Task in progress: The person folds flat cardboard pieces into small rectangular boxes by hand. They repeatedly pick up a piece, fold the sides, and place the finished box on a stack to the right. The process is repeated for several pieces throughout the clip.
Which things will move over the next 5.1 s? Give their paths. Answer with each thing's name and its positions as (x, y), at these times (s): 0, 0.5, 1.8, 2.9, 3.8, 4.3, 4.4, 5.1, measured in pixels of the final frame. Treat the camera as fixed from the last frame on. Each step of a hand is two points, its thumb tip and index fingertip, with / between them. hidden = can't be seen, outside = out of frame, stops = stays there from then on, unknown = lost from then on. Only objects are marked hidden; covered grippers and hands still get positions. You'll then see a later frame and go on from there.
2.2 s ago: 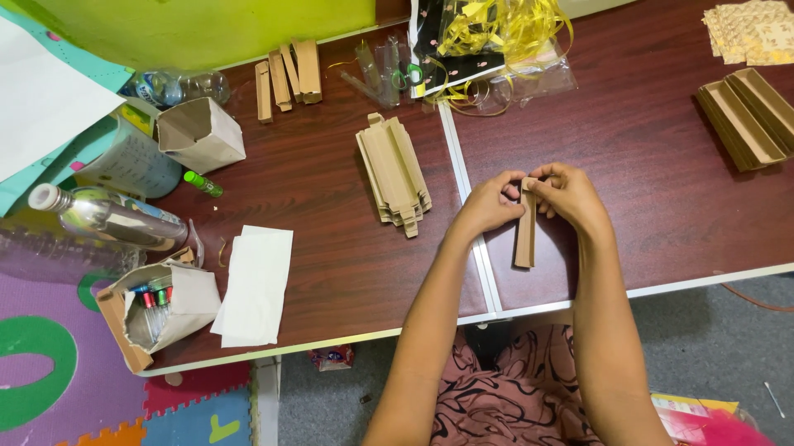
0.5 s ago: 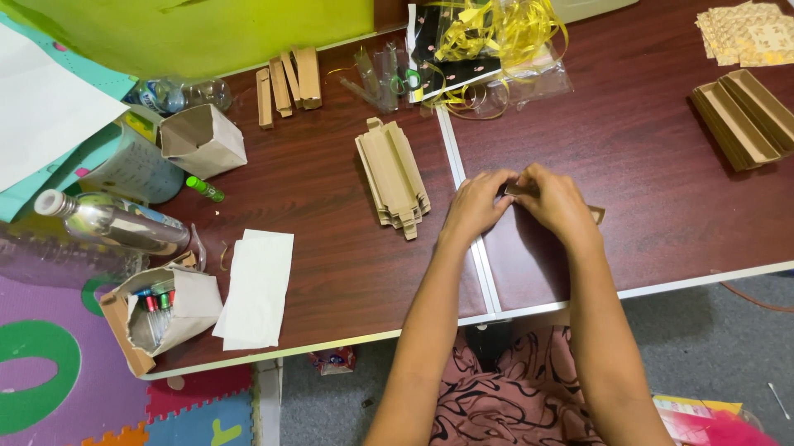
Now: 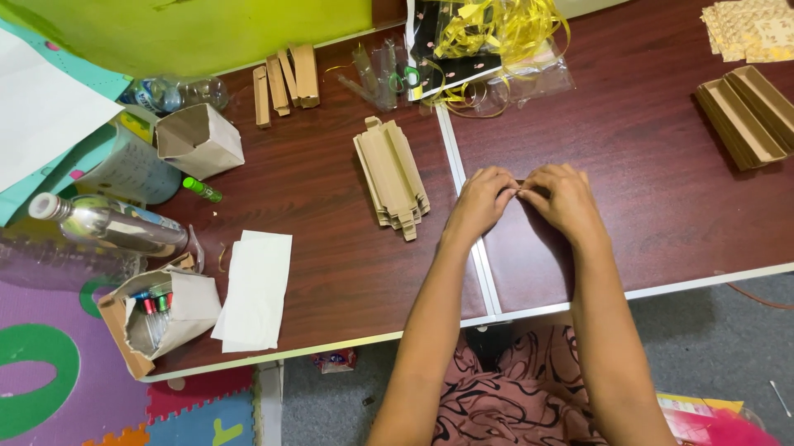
narrow brown cardboard box: (522, 186) (526, 184) (520, 164) (526, 183) (508, 165) (546, 171) (546, 172) (526, 186)
right hand: (526, 195)/(526, 190) (532, 195)/(536, 190) (505, 218)/(512, 199) (534, 195)/(538, 191) (517, 211)/(520, 206) (528, 201)/(526, 184) (529, 196)/(527, 188) (538, 198)/(543, 194)

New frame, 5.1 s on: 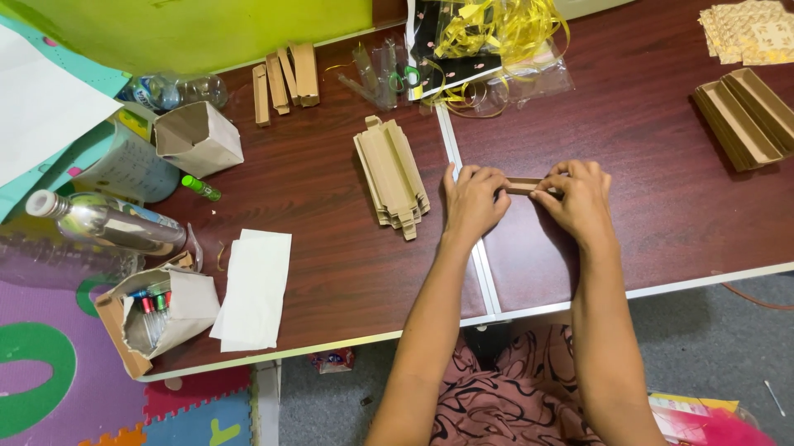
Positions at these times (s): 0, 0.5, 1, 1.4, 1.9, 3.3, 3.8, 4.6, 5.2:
narrow brown cardboard box: (524, 186) (511, 186) (514, 170) (519, 188) (522, 187) (525, 182) (521, 185) (744, 113) (741, 110)
right hand: (536, 197)/(540, 193) (524, 204)/(535, 202) (501, 218)/(512, 196) (524, 199)/(528, 194) (528, 200)/(531, 195) (531, 193)/(533, 187) (540, 195)/(542, 192) (747, 146)/(754, 136) (714, 131)/(742, 123)

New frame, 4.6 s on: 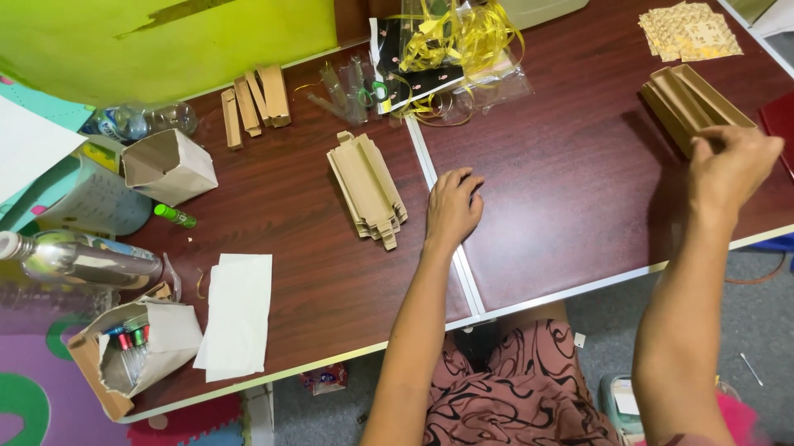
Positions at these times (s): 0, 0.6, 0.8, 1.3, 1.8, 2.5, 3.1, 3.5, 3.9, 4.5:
brown cardboard box blank with end tabs: (366, 185) (366, 185) (366, 185) (364, 177) (373, 163) (505, 164) (502, 176) stops
left hand: (475, 195)/(482, 179) (475, 195)/(482, 181) (477, 195)/(483, 181) (480, 193)/(485, 182) (481, 190)/(485, 179) (484, 186)/(487, 179) (485, 188)/(484, 183) (485, 189)/(491, 182) (471, 186)/(465, 152) (484, 189)/(488, 175)
right hand: (694, 135)/(699, 126) (664, 123)/(687, 115) (549, 141)/(554, 136) (357, 205)/(373, 198) (386, 179)/(390, 184) (539, 179)/(533, 176) (520, 185)/(522, 181) (503, 188)/(504, 183) (530, 182)/(536, 142) (498, 187)/(490, 175)

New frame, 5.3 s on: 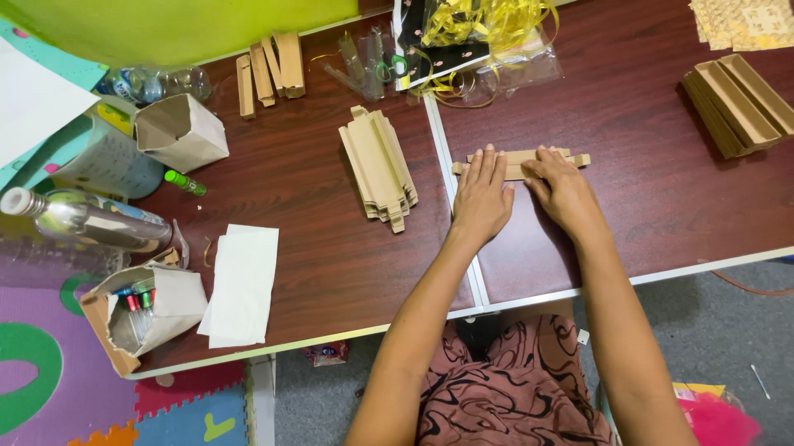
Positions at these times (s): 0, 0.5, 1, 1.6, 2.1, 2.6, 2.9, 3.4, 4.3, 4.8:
brown cardboard box blank with end tabs: (520, 164) (520, 168) (520, 166) (515, 172) (513, 173) (507, 201) (505, 209) (504, 214) (503, 222) (506, 222)
left hand: (512, 185)/(503, 154) (503, 183)/(507, 178) (499, 180)/(507, 176) (495, 178)/(500, 168) (503, 206)/(501, 174) (509, 198)/(505, 178) (502, 202)/(497, 163) (498, 205)/(505, 169) stops
right hand: (525, 182)/(524, 162) (532, 175)/(533, 173) (528, 164)/(527, 157) (521, 180)/(521, 167) (530, 157)/(537, 142) (516, 176)/(522, 156) (508, 182)/(507, 163) (509, 186)/(512, 161) (509, 183)/(512, 174) (510, 179)/(511, 175)

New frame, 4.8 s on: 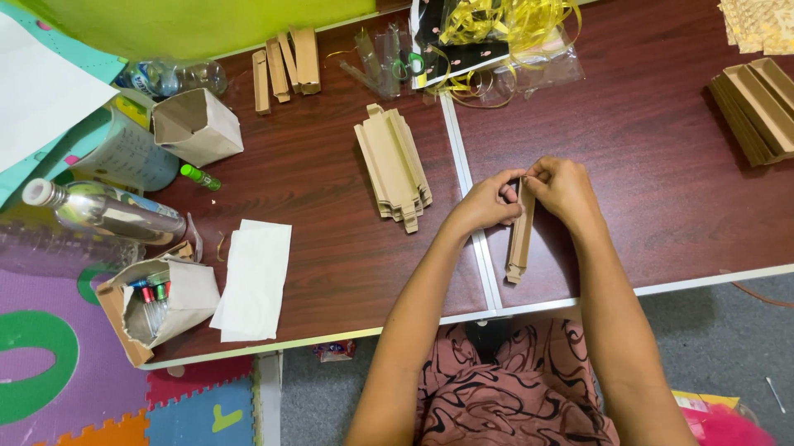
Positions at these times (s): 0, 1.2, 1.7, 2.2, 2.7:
brown cardboard box blank with end tabs: (521, 225) (526, 186) (547, 180) (537, 203) (524, 220)
left hand: (518, 212)/(525, 175) (511, 201)/(523, 173) (520, 214)/(529, 185) (531, 211)/(532, 197) (527, 209)/(531, 178)
right hand: (527, 182)/(528, 177) (523, 200)/(526, 176) (571, 176)/(585, 167) (547, 194)/(563, 168) (535, 211)/(538, 181)

